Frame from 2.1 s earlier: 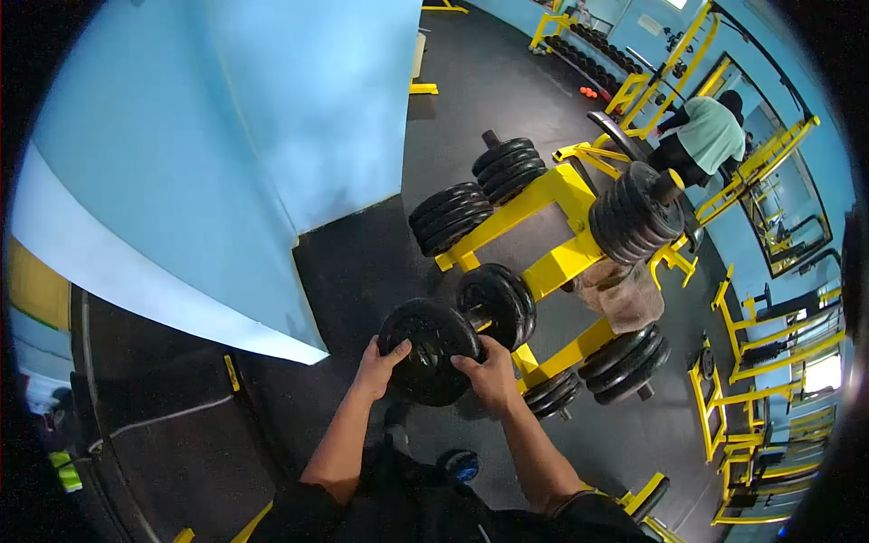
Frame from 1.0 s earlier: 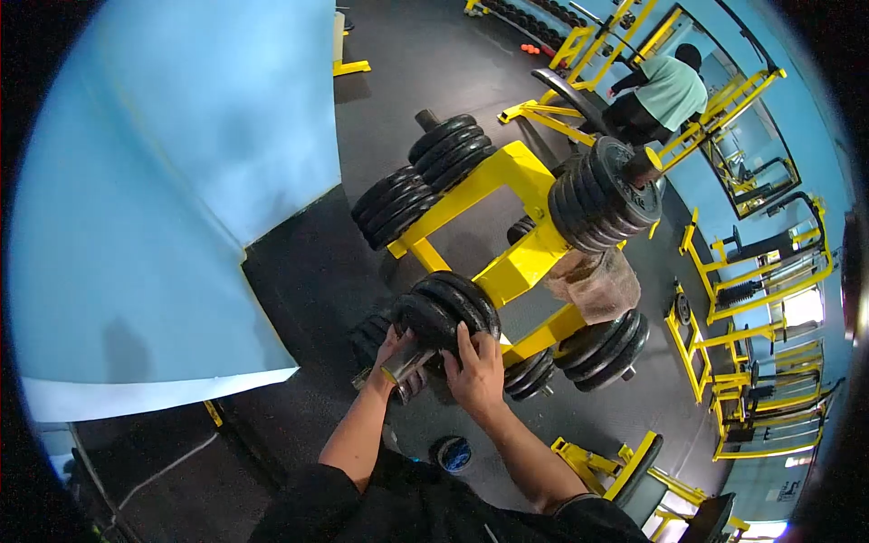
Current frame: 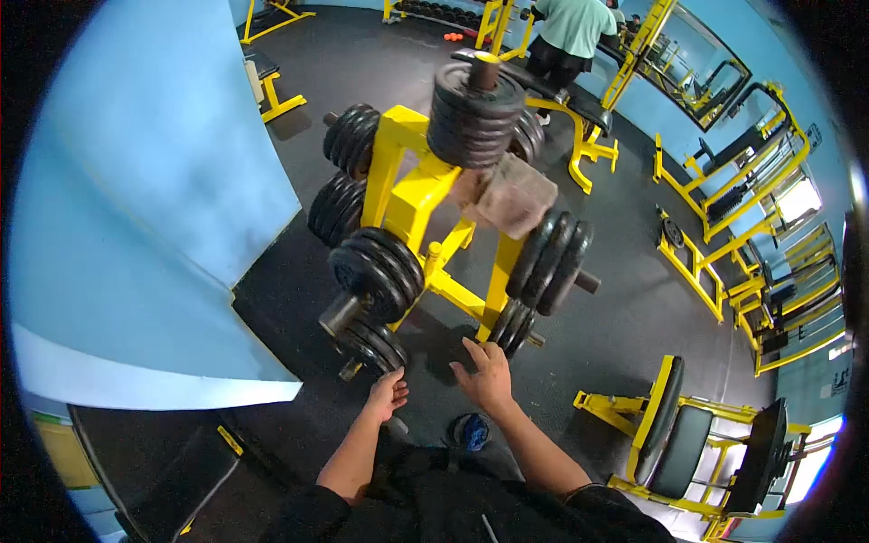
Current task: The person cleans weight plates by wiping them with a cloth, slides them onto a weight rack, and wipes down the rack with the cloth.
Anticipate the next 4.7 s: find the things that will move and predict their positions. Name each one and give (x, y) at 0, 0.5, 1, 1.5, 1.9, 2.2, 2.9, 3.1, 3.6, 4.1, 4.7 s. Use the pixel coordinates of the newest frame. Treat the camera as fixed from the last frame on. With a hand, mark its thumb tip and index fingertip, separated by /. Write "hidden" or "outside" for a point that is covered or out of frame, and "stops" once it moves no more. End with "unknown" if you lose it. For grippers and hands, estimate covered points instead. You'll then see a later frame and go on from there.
black weight plate: (468, 432) (468, 432) (468, 432) (468, 432) (468, 432) (468, 432) (468, 432) (468, 432) (468, 432) (475, 429) (476, 463)
dark blue cloth: (475, 433) (475, 433) (471, 430) (483, 459) (506, 455) (486, 442) (474, 453) (490, 420) (480, 460) (505, 464) (490, 461)
blue spray bottle: hidden (433, 453) (433, 453) (448, 450) (473, 458) (465, 452) (433, 442) stops
left hand: (400, 369)/(401, 376) (461, 466)/(444, 466) (442, 479)/(420, 470) (449, 449)/(447, 436) (474, 463)/(472, 454) (470, 453)/(466, 443) (441, 453)/(424, 441) (448, 473)/(434, 464) (470, 457)/(466, 448) (477, 441)/(486, 428) (482, 467)/(476, 463)
right hand: (457, 368)/(468, 340) (522, 453)/(525, 437) (474, 444)/(476, 423) (483, 453)/(484, 447) (515, 447)/(513, 448) (488, 438)/(500, 442) (475, 461)/(471, 450) (480, 426)/(487, 417) (484, 457)/(485, 453) (508, 457)/(512, 453) (494, 463)/(494, 450)

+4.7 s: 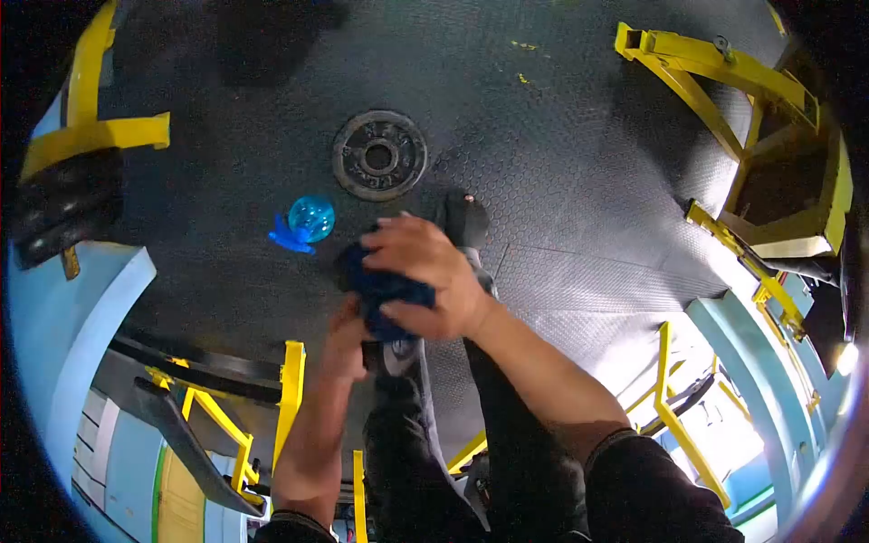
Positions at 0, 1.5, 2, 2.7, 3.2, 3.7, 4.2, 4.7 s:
black weight plate: (369, 282) (350, 361) (345, 329) (342, 395) (348, 367) (402, 503) hidden hidden
dark blue cloth: (390, 288) (397, 336) (360, 370) (418, 262) (389, 172) stops
left hand: (371, 314)/(373, 280) (316, 371)/(346, 342) (321, 352)/(343, 331) (304, 426)/(330, 380) (332, 394)/(344, 366) outside unknown
right hand: (392, 306)/(372, 260) (382, 345)/(395, 347) (342, 397)/(363, 379) (399, 256)/(416, 246) (373, 224)/(406, 208) (465, 412)/(439, 388) unknown

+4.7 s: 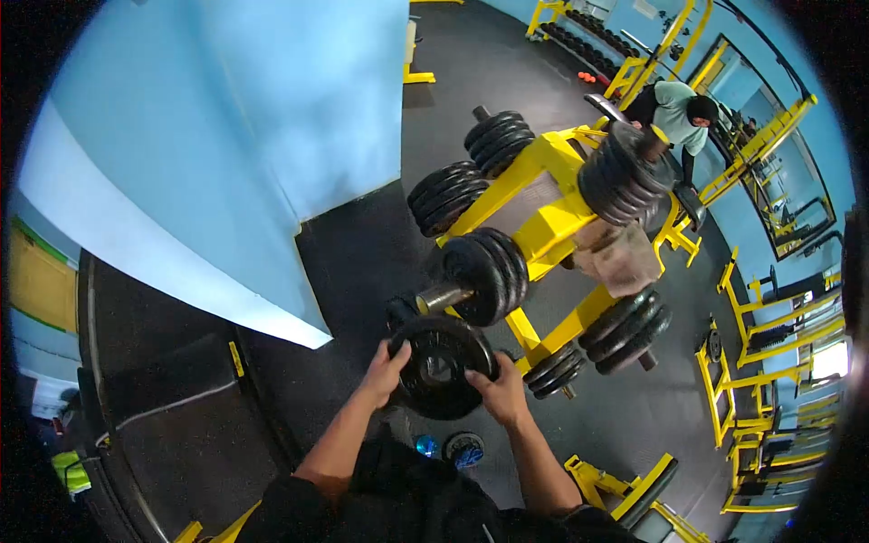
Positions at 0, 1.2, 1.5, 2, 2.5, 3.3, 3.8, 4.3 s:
black weight plate: (440, 367) (451, 282) (457, 280) (457, 284) (457, 284) hidden hidden hidden
dark blue cloth: (467, 456) (467, 456) (467, 456) (467, 456) (467, 456) (466, 452) (485, 458) (469, 467)
blue spray bottle: (426, 445) (426, 445) (426, 445) (426, 445) (426, 445) (426, 445) (443, 456) (432, 451)
left hand: (410, 341)/(406, 341) (430, 273)/(432, 265) (434, 273)/(434, 268) (452, 366)/(448, 371) (498, 490)/(481, 479) (441, 450)/(426, 430) (443, 457)/(455, 450) (440, 455)/(439, 442)
right hand: (470, 376)/(479, 361) (466, 305)/(486, 272) (472, 304)/(493, 273) (501, 379)/(517, 363) (531, 505)/(540, 493) (453, 454)/(468, 443) (481, 458)/(496, 450) (460, 476)/(455, 468)

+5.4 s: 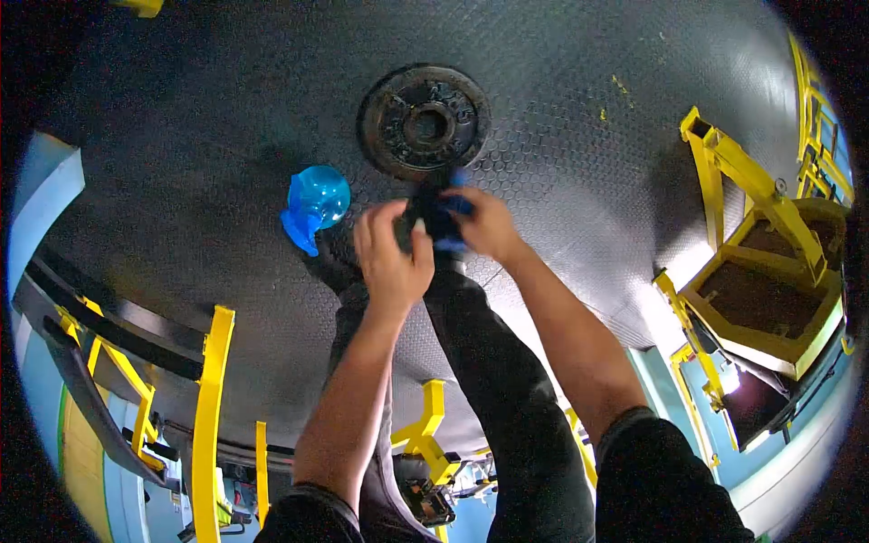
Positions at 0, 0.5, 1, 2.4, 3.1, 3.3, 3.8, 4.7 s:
black weight plate: (426, 124) (431, 121) (492, 281) (430, 505) (394, 519) outside hidden hidden
dark blue cloth: (443, 213) (533, 271) (558, 341) (425, 425) (414, 493) outside hidden hidden
left hand: (423, 226)/(401, 203) (439, 178)/(443, 138) (510, 388)/(508, 300) outside/(422, 493) outside/(401, 525) outside unknown
right hand: (456, 216)/(449, 195) (552, 266)/(544, 263) (552, 373)/(596, 319) (409, 468)/(410, 430) (418, 518)/(409, 488) outside unknown

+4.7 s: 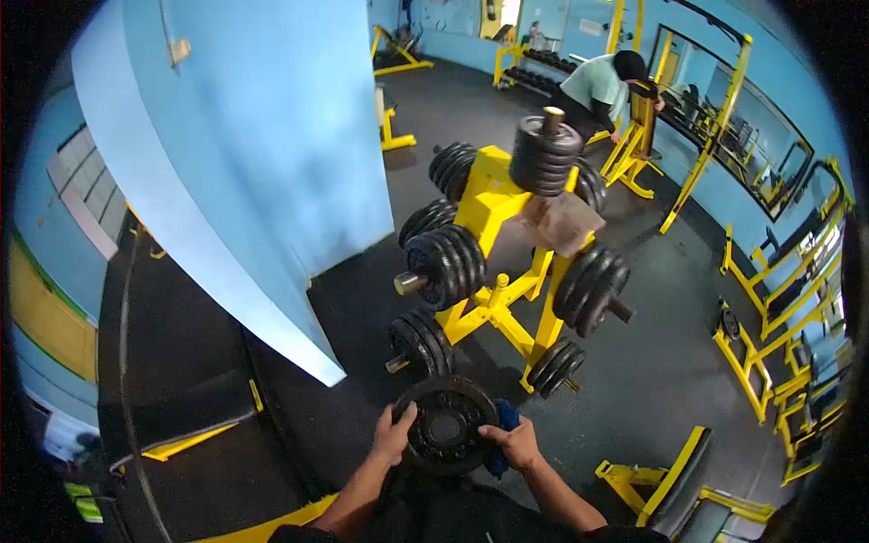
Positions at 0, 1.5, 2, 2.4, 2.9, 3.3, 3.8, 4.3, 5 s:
black weight plate: (445, 426) (413, 276) stops
dark blue cloth: (504, 430) (450, 307) (489, 354) (508, 392) (552, 482) (490, 488) (481, 478) (506, 492) (589, 210)
blue spray bottle: (443, 475) (443, 475) (443, 475) (443, 475) (443, 475) (443, 475) (451, 475) (527, 457) (476, 313)
left hand: (413, 405)/(410, 408) (400, 260)/(398, 260) (384, 281)/(380, 284) (425, 399)/(411, 395) (478, 467)/(460, 458) (456, 480)/(443, 463) (459, 477)/(452, 471) (551, 476)/(537, 442) (492, 290)/(485, 286)
right hand: (482, 431)/(486, 417) (427, 313)/(444, 309) (476, 357)/(486, 360) (495, 400)/(505, 402) (548, 488)/(556, 486) (487, 491)/(488, 496) (477, 485)/(477, 490) (530, 458)/(507, 463) (577, 227)/(586, 214)

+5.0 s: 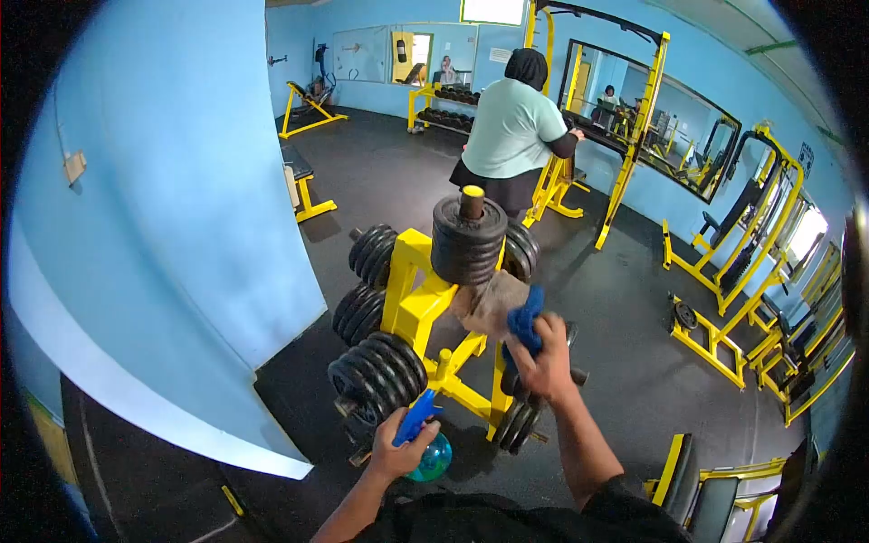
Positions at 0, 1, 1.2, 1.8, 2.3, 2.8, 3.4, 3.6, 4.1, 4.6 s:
dark blue cloth: (525, 320) (491, 208) (490, 206) (436, 213) (442, 285) (445, 291) (505, 227) (511, 238) (420, 260) (437, 311)
blue spray bottle: (424, 443) (446, 352) (446, 359) (441, 361) (423, 385) (416, 403) (431, 379) (440, 367) (423, 371) (357, 412)
left hand: (434, 429)/(426, 422) (453, 334)/(446, 331) (451, 341)/(443, 337) (446, 344)/(436, 342) (426, 366)/(419, 363) (418, 385)/(411, 384) (437, 360)/(430, 361) (447, 351)/(439, 349) (426, 353)/(417, 355) (354, 395)/(350, 393)
right hand: (514, 342)/(523, 324) (477, 192)/(477, 204) (501, 213)/(492, 212) (447, 206)/(439, 206) (447, 280)/(448, 270) (481, 297)/(468, 281) (501, 220)/(483, 227) (512, 222)/(497, 226) (435, 257)/(445, 257) (447, 311)/(450, 297)

